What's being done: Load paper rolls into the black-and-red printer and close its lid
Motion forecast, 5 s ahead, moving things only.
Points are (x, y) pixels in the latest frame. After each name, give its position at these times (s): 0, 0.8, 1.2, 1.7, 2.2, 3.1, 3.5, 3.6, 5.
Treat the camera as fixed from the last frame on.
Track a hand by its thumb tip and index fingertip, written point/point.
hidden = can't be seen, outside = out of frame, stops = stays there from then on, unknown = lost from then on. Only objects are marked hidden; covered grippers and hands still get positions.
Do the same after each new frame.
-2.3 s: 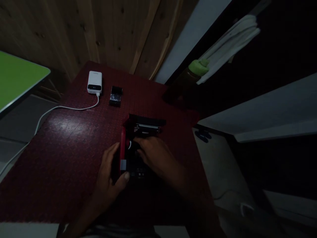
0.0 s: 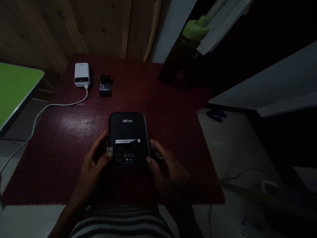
black paper roll with white ends: hidden hidden hidden hidden hidden (170, 130) (163, 131) stops
left hand: (113, 147)/(109, 131) (111, 146)/(108, 132) (112, 144)/(109, 131) (110, 151)/(108, 131) (118, 158)/(107, 132) (114, 155)/(106, 131) (115, 154)/(107, 131) (115, 155)/(108, 131) (117, 157)/(108, 131)
right hand: (151, 156)/(152, 140) (147, 159)/(150, 144) (147, 154)/(151, 142) (139, 137)/(129, 133) (127, 135)/(122, 135) (167, 130)/(171, 126) (166, 139)/(169, 128) (170, 151)/(169, 143) (130, 135)/(123, 137)

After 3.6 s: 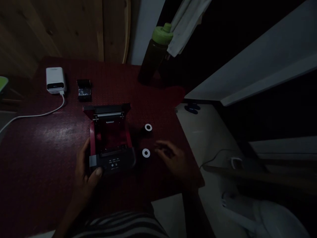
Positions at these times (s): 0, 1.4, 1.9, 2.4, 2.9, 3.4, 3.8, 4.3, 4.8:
left hand: (99, 163)/(89, 139) (101, 165)/(89, 140) (84, 145)/(79, 126) (88, 117)/(90, 123) (96, 144)/(92, 130) (92, 154)/(90, 138) (93, 154)/(91, 140) (95, 154)/(92, 139) (102, 166)/(90, 142)
right hand: (154, 148)/(152, 141) (114, 139)/(108, 143) (108, 160)/(105, 150) (117, 152)/(112, 156) (120, 157)/(114, 160) (130, 158)/(129, 145) (132, 167)/(133, 149) (131, 167)/(131, 150) (111, 140)/(104, 140)

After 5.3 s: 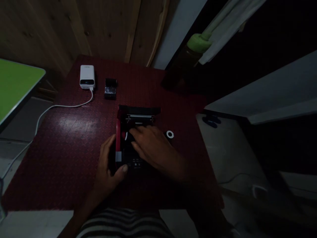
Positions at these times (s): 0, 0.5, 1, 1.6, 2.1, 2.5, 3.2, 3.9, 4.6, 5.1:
black paper roll with white ends: (168, 136) (168, 136) (168, 136) (186, 139) (133, 137) hidden hidden hidden hidden hidden
black paper roll with white ends: (129, 137) (181, 164) (163, 161) stops
left hand: (126, 163)/(116, 136) (124, 161)/(114, 135) (124, 161)/(114, 136) (125, 161)/(114, 135) (126, 162)/(116, 136) (126, 162)/(116, 136) (109, 114)/(111, 107) (124, 145)/(118, 127) (121, 151)/(117, 135) (122, 150)/(117, 134)
right hand: (134, 141)/(129, 138) (178, 166)/(176, 157) (166, 172)/(164, 154) (181, 142)/(180, 132) (139, 139)/(132, 139) (137, 136)/(130, 141) (144, 152)/(136, 157) (147, 159)/(139, 156) (166, 162)/(164, 152) (166, 157)/(162, 150)

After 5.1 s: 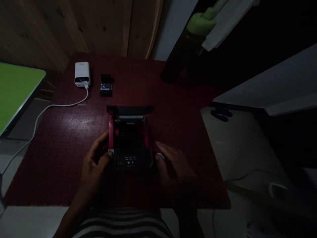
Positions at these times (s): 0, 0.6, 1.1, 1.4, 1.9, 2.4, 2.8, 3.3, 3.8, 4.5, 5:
black paper roll with white ends: hidden hidden (140, 137) (170, 125) (163, 127) stops
black paper roll with white ends: (158, 157) (158, 157) (158, 157) (158, 157) (158, 157) (170, 156) (127, 134) hidden hidden hidden hidden
left hand: (113, 147)/(110, 130) (114, 157)/(108, 133) (115, 155)/(109, 132) (114, 154)/(107, 131) (114, 154)/(108, 131) (114, 155)/(108, 131) (115, 155)/(109, 131) (115, 155)/(107, 131) (102, 135)/(101, 118) (117, 136)/(110, 120) (114, 139)/(109, 125)
right hand: (160, 153)/(155, 145) (130, 133)/(120, 133) (143, 137)/(139, 130) (168, 124)/(174, 120) (170, 146)/(171, 139) (168, 159)/(165, 148) (132, 136)/(125, 135) (129, 134)/(122, 135) (127, 144)/(124, 151) (134, 157)/(132, 159) (139, 159)/(135, 152)

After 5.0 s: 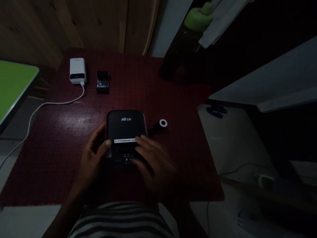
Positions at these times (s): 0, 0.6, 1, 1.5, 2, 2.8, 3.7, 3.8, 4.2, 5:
black paper roll with white ends: (160, 125) (160, 125) (160, 125) (160, 125) (160, 125) (160, 125) (123, 132) (121, 132) hidden hidden
black paper roll with white ends: hidden hidden hidden hidden (156, 141) (155, 151) stops
left hand: (111, 138)/(107, 124) (110, 146)/(106, 129) (110, 145)/(107, 128) (113, 156)/(105, 130) (113, 156)/(105, 130) (113, 155)/(105, 129) (115, 156)/(106, 130) (115, 156)/(106, 130) (115, 156)/(106, 130) (106, 114)/(107, 118)
right hand: (137, 157)/(132, 151) (147, 160)/(147, 147) (148, 159)/(147, 147) (125, 131)/(117, 132) (157, 144)/(152, 134) (170, 137)/(170, 128) (127, 130)/(121, 133) (128, 131)/(120, 133) (126, 131)/(117, 133) (138, 156)/(125, 156)

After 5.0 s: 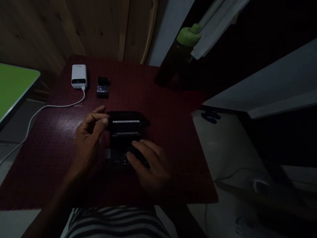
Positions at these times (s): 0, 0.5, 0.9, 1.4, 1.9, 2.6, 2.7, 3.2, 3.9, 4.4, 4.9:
black paper roll with white ends: hidden hidden hidden hidden hidden hidden (121, 132) (160, 128) (155, 131) stops
black paper roll with white ends: (153, 153) (153, 153) (153, 153) (153, 153) (153, 153) (153, 153) (153, 153) (153, 153) (152, 151) (124, 137) (121, 134)
left hand: (107, 117)/(108, 120) (112, 139)/(107, 126) (108, 145)/(106, 131) (111, 149)/(107, 133) (109, 149)/(107, 133) (113, 157)/(106, 134) stops
right hand: (136, 157)/(124, 157) (134, 156)/(125, 152) (137, 159)/(130, 146) (147, 162)/(149, 147) (147, 158)/(148, 146) (126, 134)/(118, 132) (127, 134)/(119, 133) (159, 130)/(162, 125) (154, 157)/(152, 148) (129, 139)/(119, 137) (126, 135)/(120, 137)

